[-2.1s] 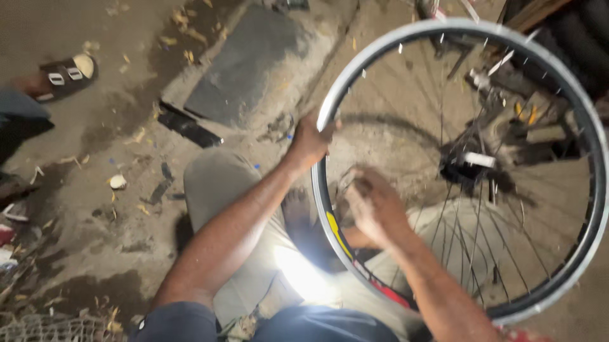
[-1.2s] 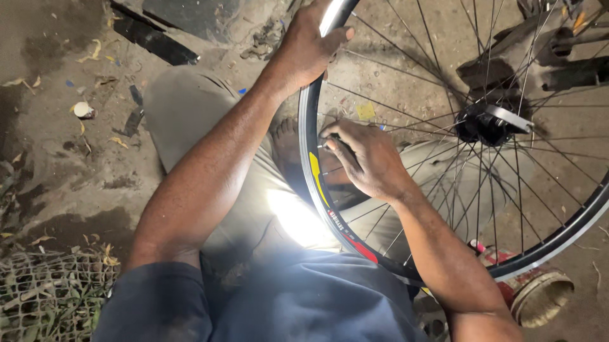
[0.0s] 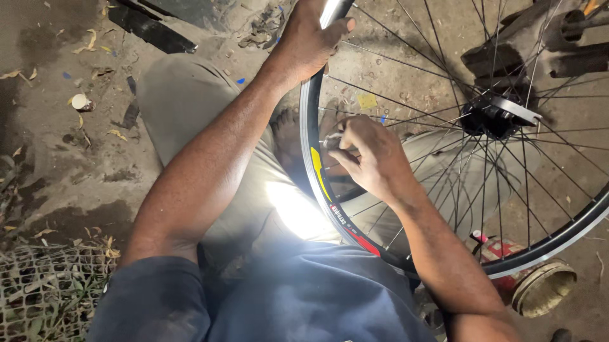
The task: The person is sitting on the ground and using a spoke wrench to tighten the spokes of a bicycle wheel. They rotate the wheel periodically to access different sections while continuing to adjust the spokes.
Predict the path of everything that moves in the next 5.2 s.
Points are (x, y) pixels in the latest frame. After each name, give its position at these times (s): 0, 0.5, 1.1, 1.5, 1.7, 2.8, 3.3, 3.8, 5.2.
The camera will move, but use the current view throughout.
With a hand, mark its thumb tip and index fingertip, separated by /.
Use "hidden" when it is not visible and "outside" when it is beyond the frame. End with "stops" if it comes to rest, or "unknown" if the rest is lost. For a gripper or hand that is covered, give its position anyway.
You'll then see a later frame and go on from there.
black and silver bicycle wheel: (486, 116) (489, 120) (497, 126) (495, 109) (497, 113) (488, 123) (492, 123) (489, 118) (523, 114)
small round metal spoke wrench: (333, 142) (341, 133) (344, 116) (367, 134) (342, 127) (371, 141) (345, 169) (342, 166) (369, 88)
left hand: (353, 23)/outside (351, 42)/(342, 39) (354, 51)/(346, 52) (363, 41)/(347, 32) (366, 41)/(348, 31) (358, 45)/(346, 21) (362, 36)/(352, 24) (358, 35)/(352, 20) (374, 59)/(362, 43)
right hand: (331, 149)/(343, 140) (331, 143)/(335, 123) (341, 131)/(348, 122) (367, 148)/(369, 128) (341, 141)/(343, 129) (363, 158)/(371, 153) (348, 177)/(344, 164) (342, 183)/(341, 171) (363, 95)/(373, 86)

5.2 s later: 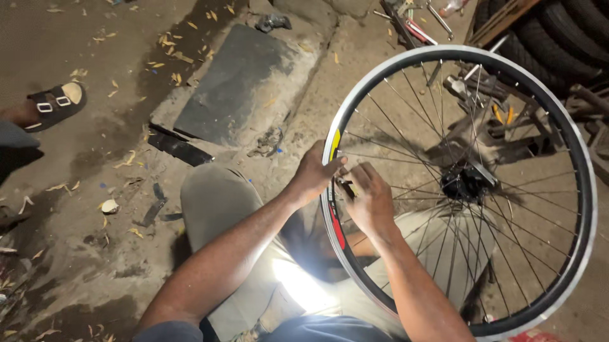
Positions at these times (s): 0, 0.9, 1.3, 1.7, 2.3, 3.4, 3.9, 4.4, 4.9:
black and silver bicycle wheel: (461, 188) (451, 179) (451, 183) (449, 181) (451, 183) (448, 182) (435, 182) (444, 186) (449, 180)
small round metal spoke wrench: (344, 177) (343, 174) (357, 203) (347, 193) (348, 202) (350, 206) (331, 215) (338, 217) (336, 209)
left hand: (346, 157)/(337, 147) (347, 161)/(339, 149) (346, 163)/(335, 152) (345, 163)/(338, 148) (344, 166)/(336, 152) (342, 162)/(335, 136) (332, 153)/(326, 121) (340, 152)/(333, 129) (337, 148)/(333, 131)
right hand: (340, 181)/(346, 175) (349, 191)/(348, 182) (360, 198)/(357, 190) (346, 194)/(348, 195) (348, 216)/(353, 208) (349, 217)/(358, 211) (334, 221)/(328, 206) (340, 223)/(335, 201) (338, 219)/(343, 213)

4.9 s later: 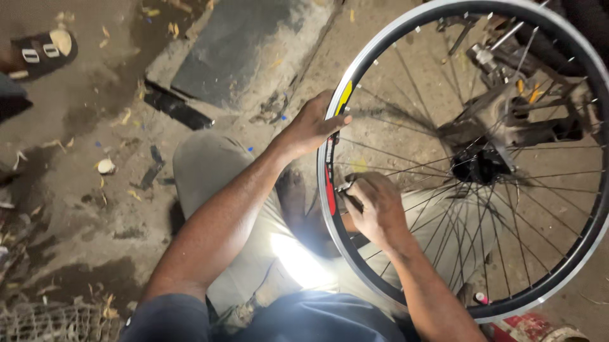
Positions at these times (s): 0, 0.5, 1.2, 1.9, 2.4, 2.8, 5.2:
black and silver bicycle wheel: (472, 163) (469, 169) (470, 163) (454, 166) (457, 169) (452, 163) (463, 191)
small round metal spoke wrench: (345, 187) (346, 191) (339, 181) (338, 208) hidden hidden (354, 173)
left hand: (350, 120)/(347, 101) (351, 123)/(346, 105) (343, 117)/(339, 107) (344, 112)/(338, 113) (343, 110)/(341, 94) (328, 156)/(320, 147) (350, 162)/(360, 149)
right hand: (346, 198)/(352, 192) (341, 201)/(341, 173) (338, 196)/(339, 188) (340, 218)/(341, 202) (340, 220)/(341, 210) (329, 176)/(324, 159) (346, 183)/(355, 176)

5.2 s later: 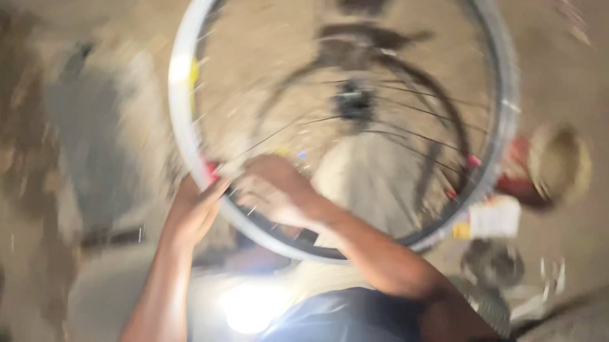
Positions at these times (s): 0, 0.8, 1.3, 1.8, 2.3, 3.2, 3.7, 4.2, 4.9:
black and silver bicycle wheel: (347, 103) (308, 118) (318, 121) (313, 122) (309, 125) (320, 115) (322, 119) (319, 115) (316, 122)
small round metal spoke wrench: (238, 185) (225, 204) (243, 196) (229, 206) (254, 224) (254, 223) (271, 217) (257, 223) (247, 219)
left hand: (225, 179)/(224, 159) (195, 175)/(195, 143) (205, 174)/(201, 143) (201, 174)/(199, 147) (200, 174)/(197, 144) (210, 170)/(206, 142) (203, 171)/(200, 137) (202, 169)/(199, 138) (189, 167)/(179, 132)
right hand: (239, 200)/(239, 188) (226, 206)/(224, 201) (245, 203)/(238, 188) (240, 216)/(236, 209) (263, 226)/(246, 222) (259, 232)/(252, 216) (277, 224)/(260, 209) (267, 228)/(258, 218) (257, 218)/(220, 205)

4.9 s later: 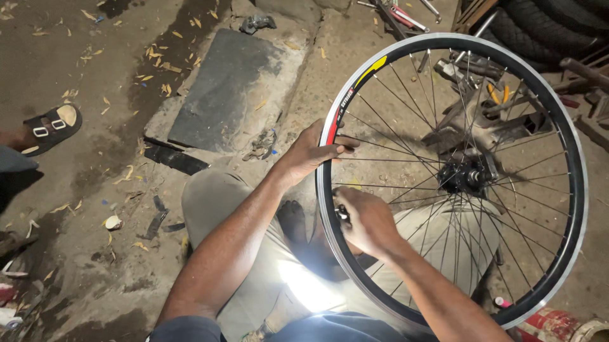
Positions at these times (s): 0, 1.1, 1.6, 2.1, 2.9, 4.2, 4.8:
black and silver bicycle wheel: (456, 181) (436, 179) (421, 167) (422, 169) (415, 177) (417, 172) (434, 175)
small round metal spoke wrench: (342, 213) (345, 193) (330, 196) (320, 199) (327, 207) (311, 208) (322, 209)
left hand: (344, 149)/(344, 126) (340, 147)/(335, 133) (325, 145)/(316, 123) (325, 146)/(315, 119) (327, 145)/(318, 128) (329, 144)/(321, 138) (331, 157)/(334, 166)
right hand: (346, 219)/(335, 189) (344, 201)/(344, 197) (335, 206)/(326, 191) (326, 206)/(322, 197) (332, 211)/(337, 199) (315, 216)/(314, 209) (323, 220)/(325, 214)

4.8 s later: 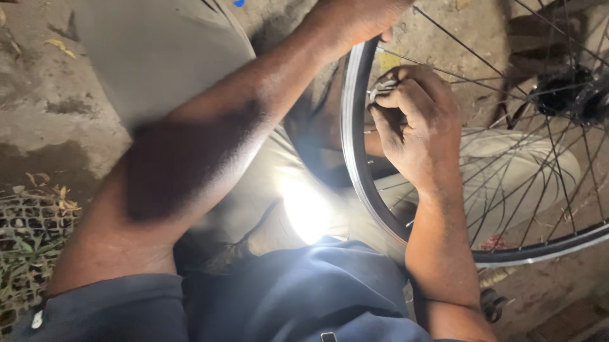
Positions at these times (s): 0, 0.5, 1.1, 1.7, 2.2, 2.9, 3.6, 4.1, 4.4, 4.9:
black and silver bicycle wheel: (561, 95) (550, 92) (576, 82) (585, 82) (580, 84) (576, 86) stops
small round metal spoke wrench: (383, 89) (377, 89) (374, 81) (373, 91) (369, 93) stops
left hand: outside/(405, 9) outside/(409, 22) outside outside outside outside outside outside outside outside
right hand: (374, 106)/(387, 102) (368, 105)/(381, 104) (362, 107)/(378, 96) (365, 108)/(380, 94) (363, 111)/(379, 96) stops

